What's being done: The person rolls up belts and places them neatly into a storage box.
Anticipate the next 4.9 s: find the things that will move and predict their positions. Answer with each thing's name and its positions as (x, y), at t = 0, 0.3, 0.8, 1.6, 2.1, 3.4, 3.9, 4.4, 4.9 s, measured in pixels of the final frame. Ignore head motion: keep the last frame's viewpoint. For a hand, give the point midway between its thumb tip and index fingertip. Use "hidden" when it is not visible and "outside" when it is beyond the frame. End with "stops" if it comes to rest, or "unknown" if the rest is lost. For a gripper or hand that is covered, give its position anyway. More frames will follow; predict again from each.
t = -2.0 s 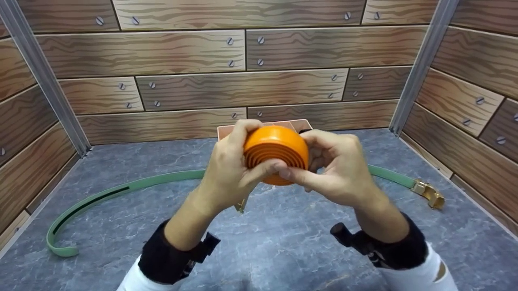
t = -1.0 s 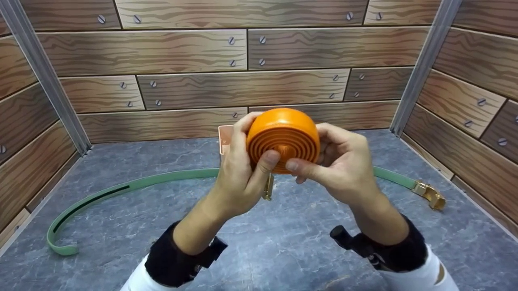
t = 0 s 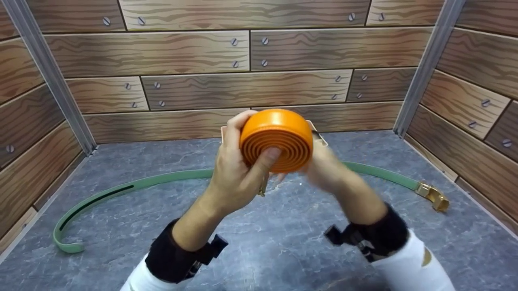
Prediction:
orange belt with gold buckle: (277, 141) (279, 141) (290, 156) (288, 159) (279, 138) (257, 143) (284, 121) (286, 130) (284, 129)
left hand: (277, 135) (278, 136) (293, 156) (281, 146) (268, 135) (255, 124) (223, 104) (226, 106) (230, 108)

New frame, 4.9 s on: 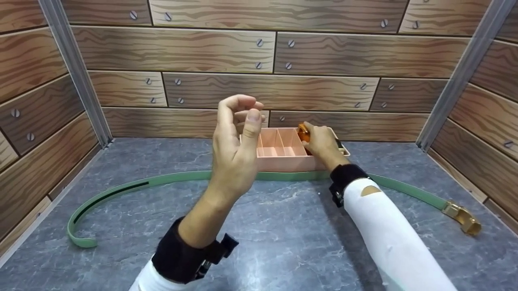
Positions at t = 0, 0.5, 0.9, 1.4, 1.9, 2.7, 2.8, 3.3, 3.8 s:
orange belt with gold buckle: (304, 135) (305, 139) (311, 143) (312, 142) (314, 145) (314, 144) (313, 144) (311, 143) (309, 142)
left hand: (263, 112) (266, 115) (268, 116) (270, 117) (272, 117) (278, 119) stops
right hand: (310, 140) (311, 140) (316, 141) (316, 145) (321, 148) (319, 148) (318, 149) (316, 149) (322, 152)

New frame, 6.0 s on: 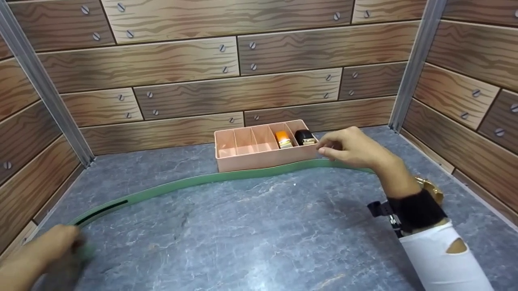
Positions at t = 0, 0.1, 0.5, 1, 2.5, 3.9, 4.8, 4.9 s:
green belt with gold buckle: hidden hidden (241, 175) (268, 156) (259, 166) (272, 162) (267, 173) (269, 176)
right hand: (323, 155) (322, 157) (307, 165) (271, 157) (264, 168) (277, 173) (271, 180) (273, 184)

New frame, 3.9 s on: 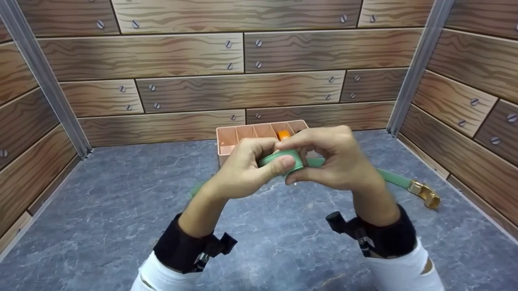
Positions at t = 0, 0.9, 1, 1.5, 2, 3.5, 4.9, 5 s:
green belt with gold buckle: (283, 160) (277, 171) (280, 173) (271, 167) (283, 176) (286, 179) (278, 172) (274, 172)
left hand: (297, 170) (300, 178) (302, 181) (286, 172) (302, 183) (302, 183) (299, 176) (295, 175)
right hand: (289, 170) (282, 178) (284, 182) (274, 174) (285, 187) (287, 187) (282, 179) (279, 178)

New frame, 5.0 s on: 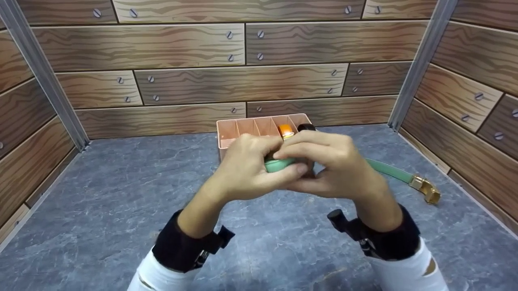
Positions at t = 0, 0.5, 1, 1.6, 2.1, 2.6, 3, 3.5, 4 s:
left hand: (300, 169) (305, 170) (294, 165) (298, 168) (304, 171) (303, 170) (292, 174) (299, 176) (310, 174)
right hand: (284, 172) (282, 173) (280, 170) (277, 175) (284, 178) (285, 174) (278, 178) (283, 182) (291, 182)

